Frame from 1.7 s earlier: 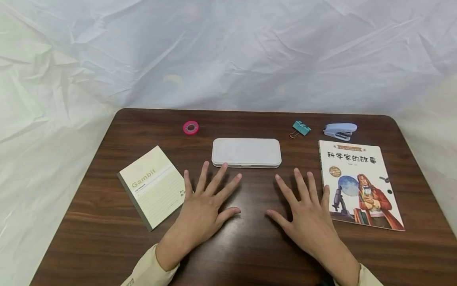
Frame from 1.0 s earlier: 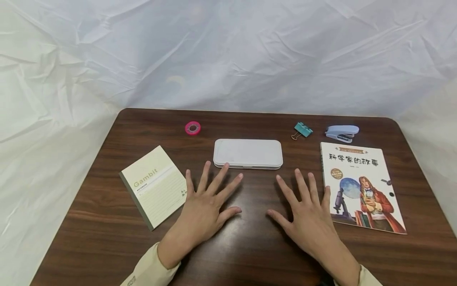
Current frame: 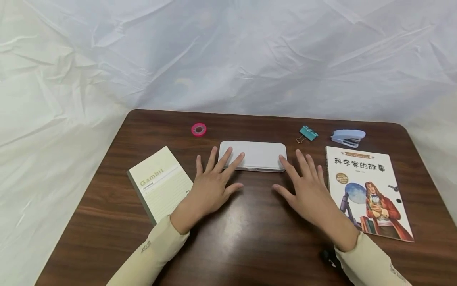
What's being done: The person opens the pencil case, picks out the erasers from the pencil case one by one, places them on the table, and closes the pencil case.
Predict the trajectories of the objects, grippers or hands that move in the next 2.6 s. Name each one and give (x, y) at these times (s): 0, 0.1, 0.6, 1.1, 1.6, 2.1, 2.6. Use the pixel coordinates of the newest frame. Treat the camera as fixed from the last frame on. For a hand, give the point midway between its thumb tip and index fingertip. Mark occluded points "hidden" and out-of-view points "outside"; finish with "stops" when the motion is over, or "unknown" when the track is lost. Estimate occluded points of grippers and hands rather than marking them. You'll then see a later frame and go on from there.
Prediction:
left hand: (245, 170) (244, 166) (241, 155) (239, 157) (236, 157) (236, 157) (230, 153)
right hand: (279, 172) (278, 169) (274, 159) (272, 159) (273, 159) (272, 158) (277, 157)

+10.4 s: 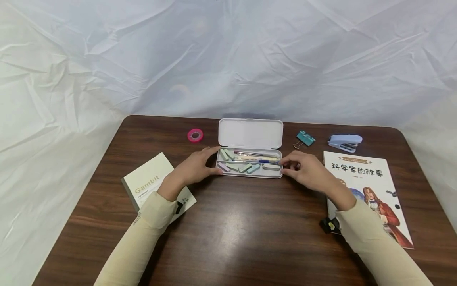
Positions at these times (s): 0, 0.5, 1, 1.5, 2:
pink eraser: hidden (270, 166) (270, 166) (271, 166) (287, 160)
white eraser: hidden (270, 168) (270, 168) (271, 167) (287, 163)

